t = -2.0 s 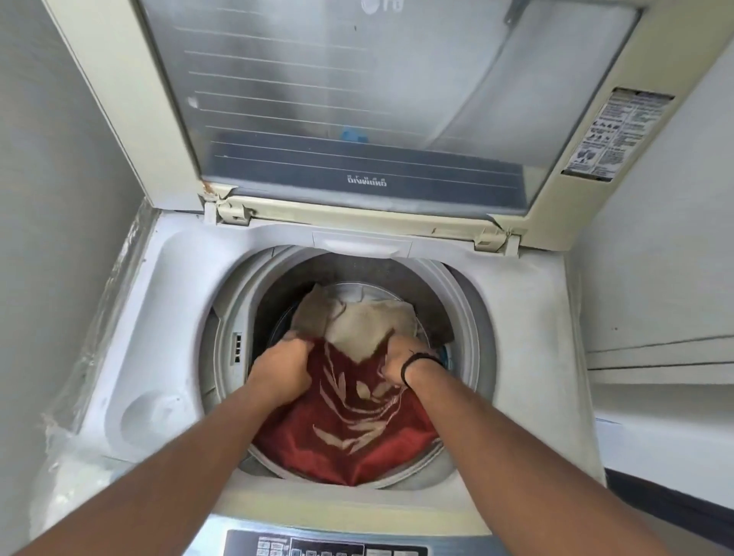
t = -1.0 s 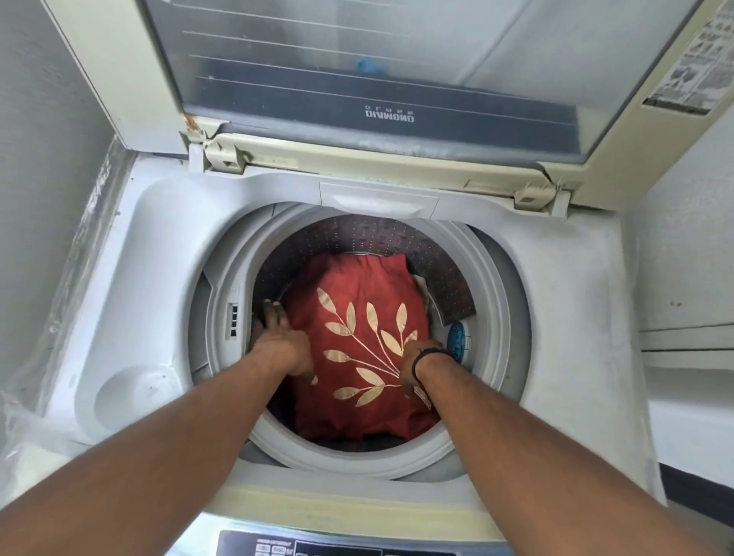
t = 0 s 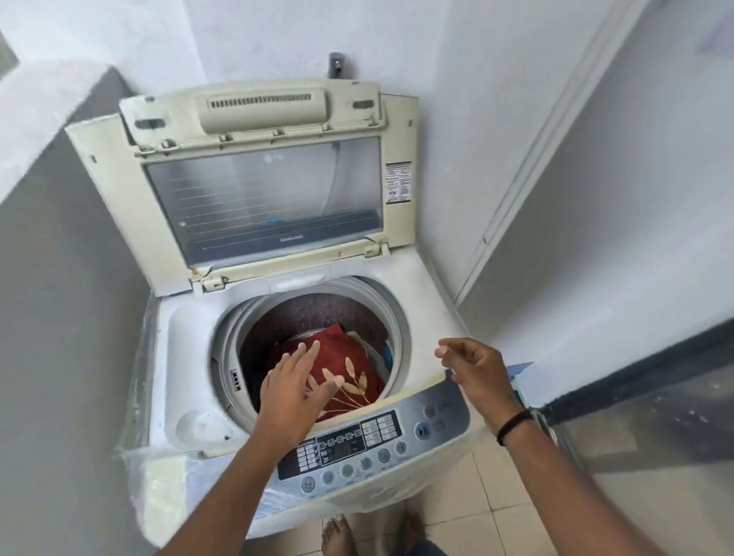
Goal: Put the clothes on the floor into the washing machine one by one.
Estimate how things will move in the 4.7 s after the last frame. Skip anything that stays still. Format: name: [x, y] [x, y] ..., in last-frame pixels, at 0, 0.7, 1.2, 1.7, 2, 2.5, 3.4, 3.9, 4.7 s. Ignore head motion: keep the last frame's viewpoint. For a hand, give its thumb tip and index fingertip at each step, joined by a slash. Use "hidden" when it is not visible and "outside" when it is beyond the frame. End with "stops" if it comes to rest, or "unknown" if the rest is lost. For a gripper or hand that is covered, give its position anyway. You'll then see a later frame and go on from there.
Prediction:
left hand: [340, 374]/[316, 341] outside/[609, 469] outside outside outside outside outside outside outside
right hand: [439, 351]/[439, 347] outside outside outside outside outside outside outside outside

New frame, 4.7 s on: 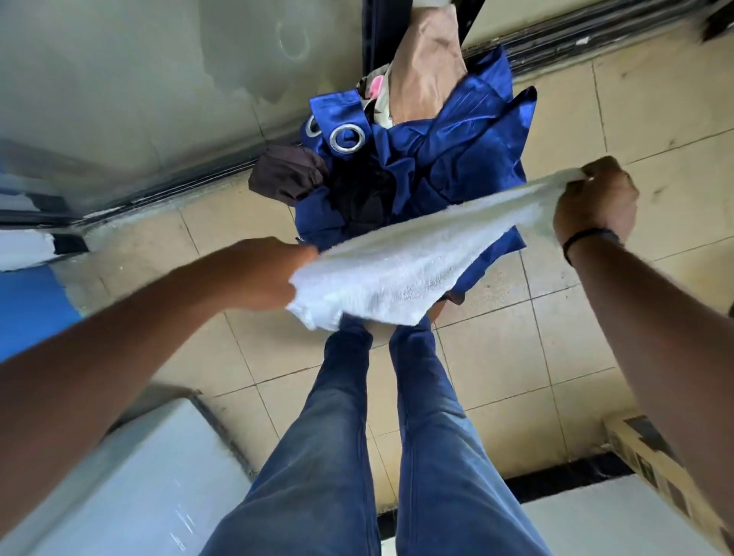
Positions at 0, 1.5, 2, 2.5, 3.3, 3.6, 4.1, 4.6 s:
white towel: [413, 258] [235, 204] hidden hidden hidden hidden hidden outside
left hand: [292, 282]/[308, 258] outside unknown

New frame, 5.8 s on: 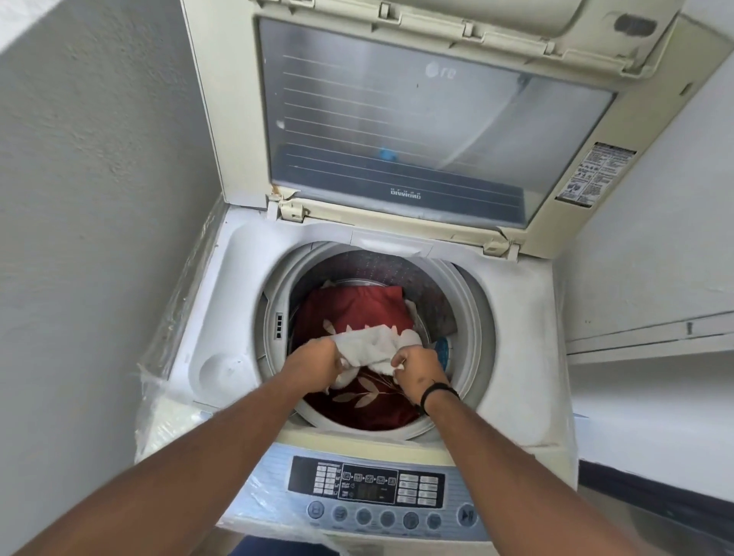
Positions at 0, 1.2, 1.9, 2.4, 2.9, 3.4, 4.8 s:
white towel: [369, 347] [452, 493] hidden hidden hidden hidden hidden
left hand: [333, 370]/[337, 371] [574, 512]/[595, 510] outside outside outside outside outside
right hand: [401, 373]/[392, 369] outside outside outside outside outside outside

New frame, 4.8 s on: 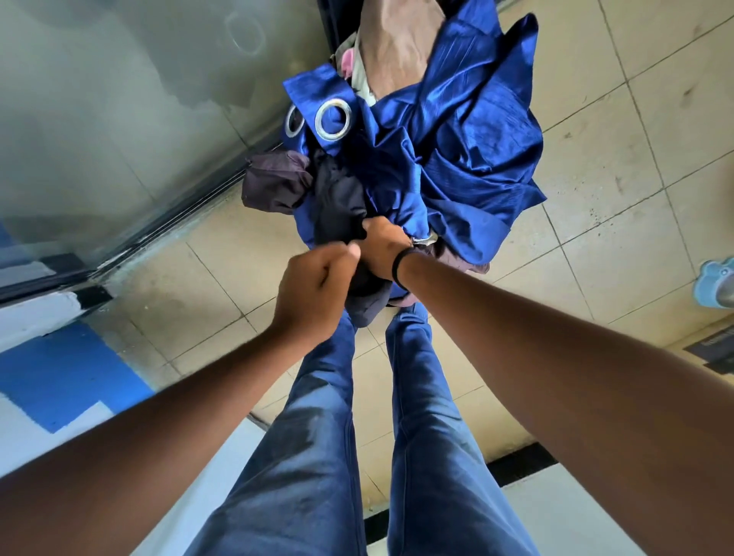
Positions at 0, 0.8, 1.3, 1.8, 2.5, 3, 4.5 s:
black shirt: [344, 224] [414, 280] [389, 214] [401, 168] [336, 282] [386, 356] [383, 292]
right hand: [353, 244]/[359, 242] [396, 223]/[411, 232] [442, 143]/[441, 156] [448, 172]/[438, 190] [334, 259]/[323, 270] [360, 250]/[387, 246] [410, 224]/[425, 223]

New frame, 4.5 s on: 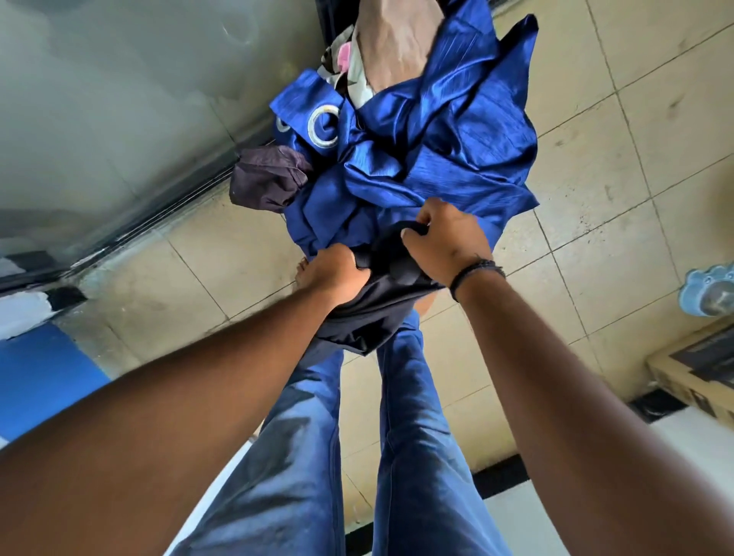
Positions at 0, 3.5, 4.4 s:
black shirt: [376, 296] [30, 328] hidden
left hand: [370, 272]/[348, 278] outside unknown

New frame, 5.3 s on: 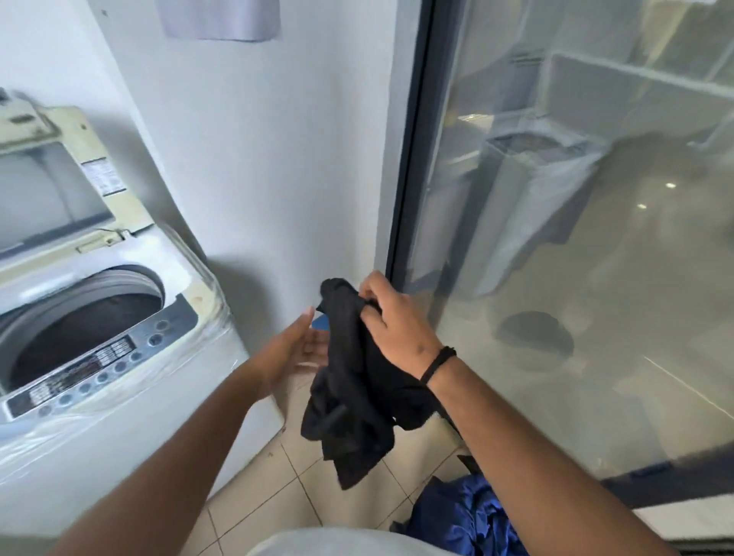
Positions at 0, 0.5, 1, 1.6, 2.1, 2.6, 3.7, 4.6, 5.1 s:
black shirt: [358, 384] [255, 423] [194, 396] [198, 400] [190, 340] [158, 377] [51, 272] [75, 348] [69, 335]
left hand: [316, 308]/[341, 344] [309, 314]/[323, 309] [177, 258]/[193, 256] [221, 337]/[205, 336] [145, 235]/[148, 234] [186, 311]/[174, 284] outside [60, 288]/[73, 293] outside
right hand: [361, 306]/[363, 301] [303, 372]/[312, 324] [288, 357]/[289, 370] [180, 284]/[180, 276] [282, 340]/[274, 352] [130, 238]/[92, 217] [181, 306]/[188, 313] [24, 261]/[23, 267] [50, 337]/[80, 324]

